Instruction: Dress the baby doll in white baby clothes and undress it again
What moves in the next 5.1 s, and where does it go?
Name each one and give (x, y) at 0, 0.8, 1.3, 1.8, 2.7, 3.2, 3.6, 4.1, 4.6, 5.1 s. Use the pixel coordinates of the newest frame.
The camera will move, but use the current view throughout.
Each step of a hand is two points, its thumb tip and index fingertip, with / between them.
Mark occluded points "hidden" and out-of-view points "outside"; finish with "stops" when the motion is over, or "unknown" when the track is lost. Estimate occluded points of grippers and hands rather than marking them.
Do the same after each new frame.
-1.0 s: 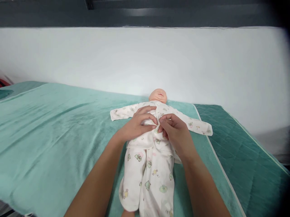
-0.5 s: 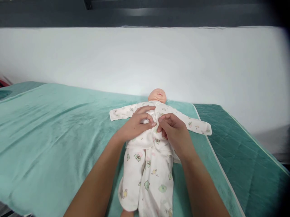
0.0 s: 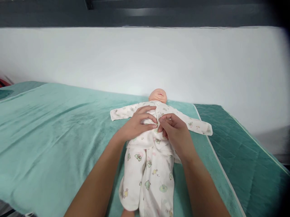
white printed baby shirt: (156, 122) (154, 125) (154, 124) (154, 124) (154, 124) (154, 124) (154, 125) (154, 126) (154, 126) (155, 129)
left hand: (158, 126)/(158, 125) (136, 110)/(140, 106) (123, 116)/(122, 107) (112, 116)/(112, 110) (105, 117)/(107, 109) (124, 112)/(128, 106) (147, 128)/(156, 118) (150, 132)/(157, 122) (150, 132)/(158, 123) (139, 122)/(143, 118)
right hand: (160, 119)/(161, 122) (176, 115)/(177, 108) (184, 123)/(187, 117) (204, 129)/(205, 126) (210, 130)/(213, 124) (162, 143)/(161, 129) (152, 152)/(157, 139) (156, 151)/(153, 150) (155, 153)/(152, 155) (174, 146)/(170, 149)

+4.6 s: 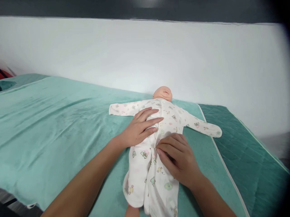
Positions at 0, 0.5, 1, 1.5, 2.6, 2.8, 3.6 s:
white printed baby shirt: (161, 124) (163, 126) (162, 127) (166, 128) (167, 137) stops
white printed baby pants: (152, 176) (152, 176) (152, 176) (156, 172) (154, 174) (156, 183) (162, 186)
left hand: (156, 129)/(165, 120) (144, 119)/(148, 115) (131, 149)/(137, 140) (139, 149)/(138, 141) (131, 197)/(134, 194) outside/(128, 210) outside
right hand: (160, 151)/(158, 153) (181, 144)/(177, 148) (181, 166)/(178, 161) (185, 159)/(183, 159) (159, 214)/(149, 213) outside outside

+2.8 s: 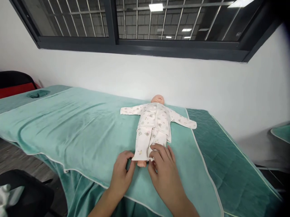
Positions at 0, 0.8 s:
left hand: (134, 159)/(135, 157) (149, 161)/(153, 160)
right hand: (154, 161)/(149, 161) (167, 167)/(165, 168)

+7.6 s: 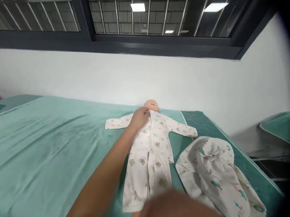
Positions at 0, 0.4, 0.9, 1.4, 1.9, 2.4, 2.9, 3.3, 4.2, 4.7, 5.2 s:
left hand: (149, 112)/(151, 110) (147, 113)/(151, 110) (147, 113)/(151, 110) (147, 113)/(152, 110) (147, 114)/(153, 112) (147, 120)/(151, 117) stops

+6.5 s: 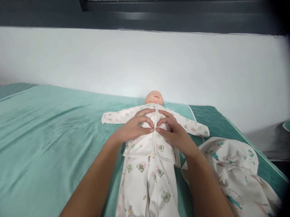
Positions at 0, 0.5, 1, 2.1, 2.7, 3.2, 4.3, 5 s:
right hand: (157, 128)/(158, 127) (157, 134)/(157, 128) (156, 132)/(157, 130) (157, 129)/(157, 129) (159, 131)/(158, 132) (158, 131)/(157, 131) (155, 130)/(157, 130) (152, 131)/(156, 130)

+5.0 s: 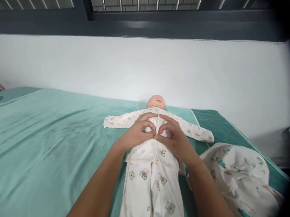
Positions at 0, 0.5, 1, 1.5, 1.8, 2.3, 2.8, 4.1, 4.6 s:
white printed baby shirt: (156, 134) (157, 134) (157, 134) (155, 129) (155, 128) (155, 128) (153, 129) (151, 129) (134, 135)
white printed baby pants: (152, 189) (152, 189) (152, 189) (152, 189) (152, 189) (152, 189) (152, 189) (152, 189) (156, 161)
baby doll: (154, 148) (154, 148) (154, 148) (154, 148) (154, 148) (154, 148) (154, 148) (154, 148) (158, 141)
left hand: (156, 134)/(155, 135) (158, 133)/(157, 136) (157, 135)/(159, 133) (136, 114)/(133, 113) (134, 116)/(134, 115) (136, 117)/(141, 113) (125, 116)/(131, 112) (127, 118)/(132, 112) (123, 119)/(128, 112)
right hand: (156, 136)/(160, 135) (155, 138)/(161, 134) (159, 130)/(161, 131) unknown

